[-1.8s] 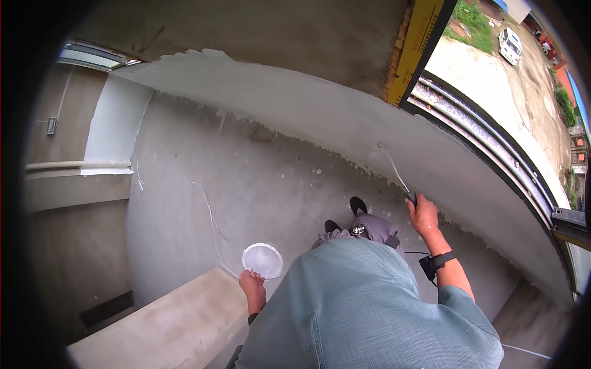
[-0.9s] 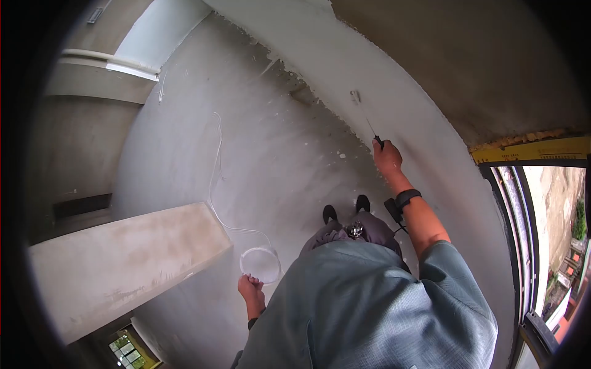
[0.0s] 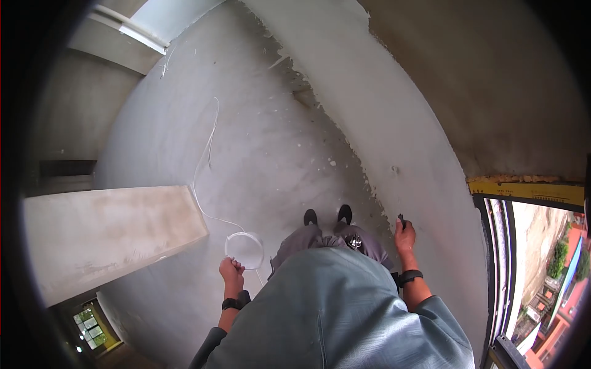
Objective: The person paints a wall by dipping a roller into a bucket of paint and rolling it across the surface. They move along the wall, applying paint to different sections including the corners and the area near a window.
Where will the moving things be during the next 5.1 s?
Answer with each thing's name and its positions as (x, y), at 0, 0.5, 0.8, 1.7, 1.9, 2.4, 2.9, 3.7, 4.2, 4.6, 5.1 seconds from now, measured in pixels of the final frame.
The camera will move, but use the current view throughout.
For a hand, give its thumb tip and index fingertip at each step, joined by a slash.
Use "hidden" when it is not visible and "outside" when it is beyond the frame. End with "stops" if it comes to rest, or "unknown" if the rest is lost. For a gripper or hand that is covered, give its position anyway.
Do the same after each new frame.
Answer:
small paint roller with black handle: (400, 196) (363, 128) (343, 94) (391, 172) (373, 143) (333, 87) (335, 90) (372, 149) (339, 105) (322, 89) (330, 100)
small white paint bucket: (245, 251) (242, 246) (225, 223) (221, 186) (218, 190) (209, 207) (197, 173) (203, 140) (197, 159) (203, 160) (209, 154)
left hand: (230, 258)/(231, 259) (227, 252)/(229, 252) (213, 230)/(214, 231) (209, 191)/(211, 192) (206, 194)/(208, 195) (197, 212)/(198, 212) (185, 178)/(186, 179) (189, 144)/(190, 145) (182, 162)/(183, 162) (188, 163)/(189, 163) (192, 157)/(193, 157)
right hand: (398, 219)/(402, 223) (364, 147)/(370, 154) (345, 110)/(352, 120) (385, 189)/(394, 208) (370, 159)/(380, 176) (333, 101)/(342, 111) (334, 103)/(344, 111) (370, 163)/(380, 174) (337, 115)/(346, 124) (321, 97)/(329, 103) (328, 109)/(337, 114)

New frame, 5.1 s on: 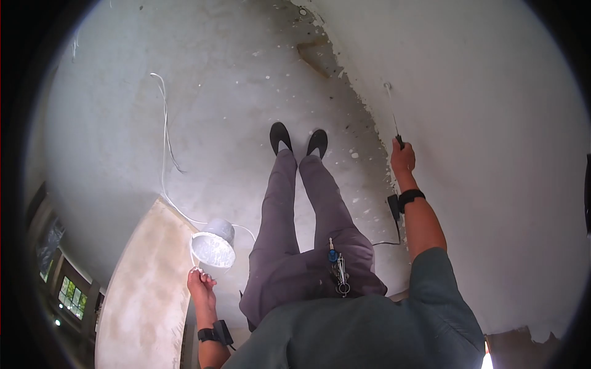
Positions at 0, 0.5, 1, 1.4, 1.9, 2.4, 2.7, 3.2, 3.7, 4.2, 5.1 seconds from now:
small paint roller with black handle: (393, 115) (393, 115) (382, 76) (422, 172) (383, 51) (427, 118) (445, 181) outside (460, 176) (484, 192) (494, 196)
small white paint bucket: (213, 246) (213, 246) (214, 248) (216, 246) (214, 249) (212, 253) (211, 251) (209, 253) (210, 261) (207, 263) (208, 267)
right hand: (393, 139)/(401, 146) (386, 138)/(394, 148) (382, 100)/(392, 111) (414, 196)/(418, 207) (378, 82)/(388, 95) (422, 151)/(429, 161) (433, 211)/(436, 219) (388, 33)/(402, 51) (447, 211)/(450, 218) (464, 229)/(462, 233) (476, 234)/(471, 232)

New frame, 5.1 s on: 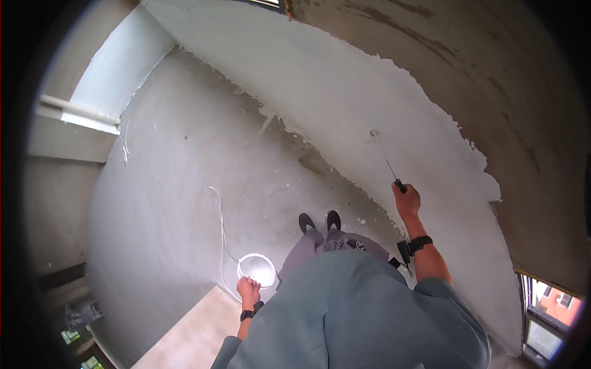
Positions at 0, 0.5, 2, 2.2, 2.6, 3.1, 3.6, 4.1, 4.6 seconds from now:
small paint roller with black handle: (387, 161) (445, 229) (408, 167) (408, 167) (338, 84) (249, 38) (268, 50) (272, 41) (250, 28)
small white paint bucket: (257, 270) (257, 251) (245, 265) (238, 257) (235, 256) (219, 242) (202, 205) (191, 170) (187, 164)
left hand: (247, 276)/(248, 276) (245, 258)/(247, 258) (236, 270)/(238, 269) (231, 263)/(233, 262) (225, 261)/(227, 260) (209, 249)/(210, 249) (190, 210)/(192, 210) (180, 174)/(182, 174) (177, 165)/(179, 166)
right hand: (394, 185)/(401, 190) (441, 249)/(446, 257) (407, 193)/(416, 202) (405, 193)/(413, 202) (341, 113)/(352, 124) (262, 58)/(269, 64) (285, 63)/(294, 59) (285, 53)/(293, 49) (260, 36)/(268, 34)

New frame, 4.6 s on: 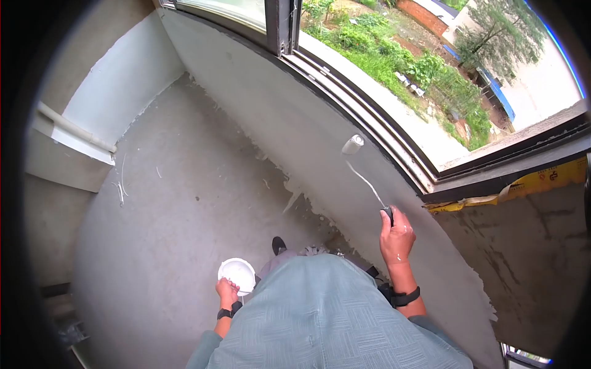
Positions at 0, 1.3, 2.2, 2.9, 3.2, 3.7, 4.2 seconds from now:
small paint roller with black handle: (366, 182) (282, 105) (296, 116) (369, 187) (390, 211) (388, 213) (348, 166)
small white paint bucket: (236, 277) (222, 282) (225, 285) (240, 281) (243, 266) (245, 271) (231, 283)
left hand: (224, 277)/(227, 278) (211, 284)/(213, 283) (213, 286)/(215, 285) (228, 281)/(230, 281) (231, 268)/(235, 268) (233, 274)/(237, 275) (224, 282)/(228, 282)
right hand: (386, 213)/(392, 209) (306, 124)/(317, 128) (320, 135)/(332, 137) (394, 216)/(397, 215) (411, 240)/(415, 236) (409, 243)/(413, 239) (375, 191)/(382, 188)

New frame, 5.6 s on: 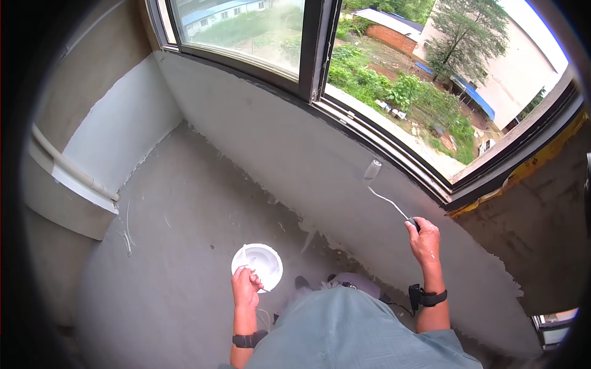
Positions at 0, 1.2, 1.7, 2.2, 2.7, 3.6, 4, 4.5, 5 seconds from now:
small paint roller with black handle: (389, 201) (283, 121) (263, 111) (236, 96) (222, 88) (233, 98) (215, 88) (197, 76) (188, 72)
small white paint bucket: (257, 268) (220, 209) (212, 180) (184, 157) (172, 158) (161, 157) (150, 163) (140, 143) (140, 126)
left hand: (249, 269)/(250, 271) (206, 213)/(206, 214) (203, 182)/(204, 183) (178, 161)/(179, 161) (169, 159)/(169, 160) (158, 158)/(159, 158) (146, 164)/(147, 164) (135, 146)/(135, 146) (136, 129)/(136, 129)
right hand: (409, 224)/(414, 221) (304, 136)/(314, 144) (283, 123)/(294, 128) (248, 105)/(258, 109) (232, 94)/(242, 97) (241, 106)/(250, 111) (221, 93)/(230, 97) (203, 81)/(210, 83) (193, 75)/(199, 78)

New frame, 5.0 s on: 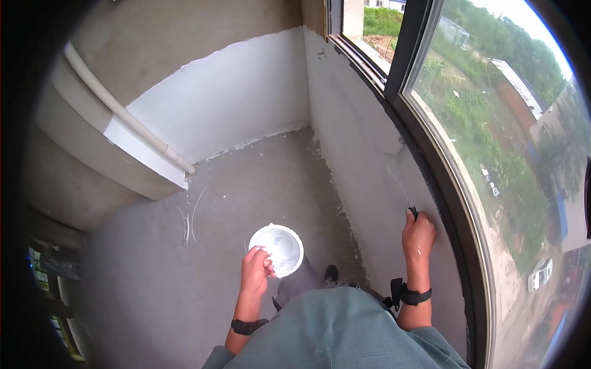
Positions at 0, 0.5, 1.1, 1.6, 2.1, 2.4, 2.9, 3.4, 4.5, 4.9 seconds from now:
small paint roller with black handle: (401, 184) (378, 141) (354, 103) (341, 81) (328, 64) (323, 58) (316, 53) (298, 35) (273, 47) (278, 46)
small white paint bucket: (276, 251) (269, 185) (250, 148) (260, 121) (265, 93) (264, 89) (253, 74) (237, 80) (229, 73) (229, 77)
left hand: (265, 251)/(266, 253) (262, 186)/(263, 187) (244, 148)/(245, 149) (249, 120)/(249, 120) (257, 93)/(257, 93) (255, 88)/(255, 88) (248, 75)/(249, 77) (234, 81)/(235, 82) (220, 75)/(222, 75) (222, 79)/(223, 79)
right hand: (411, 212)/(416, 222) (389, 165)/(397, 176) (362, 121)/(370, 131) (347, 96)/(354, 104) (335, 76)/(342, 83) (331, 68)/(337, 74) (322, 59)/(329, 64) (302, 41)/(308, 45) (263, 55)/(263, 60) (270, 53)/(271, 59)

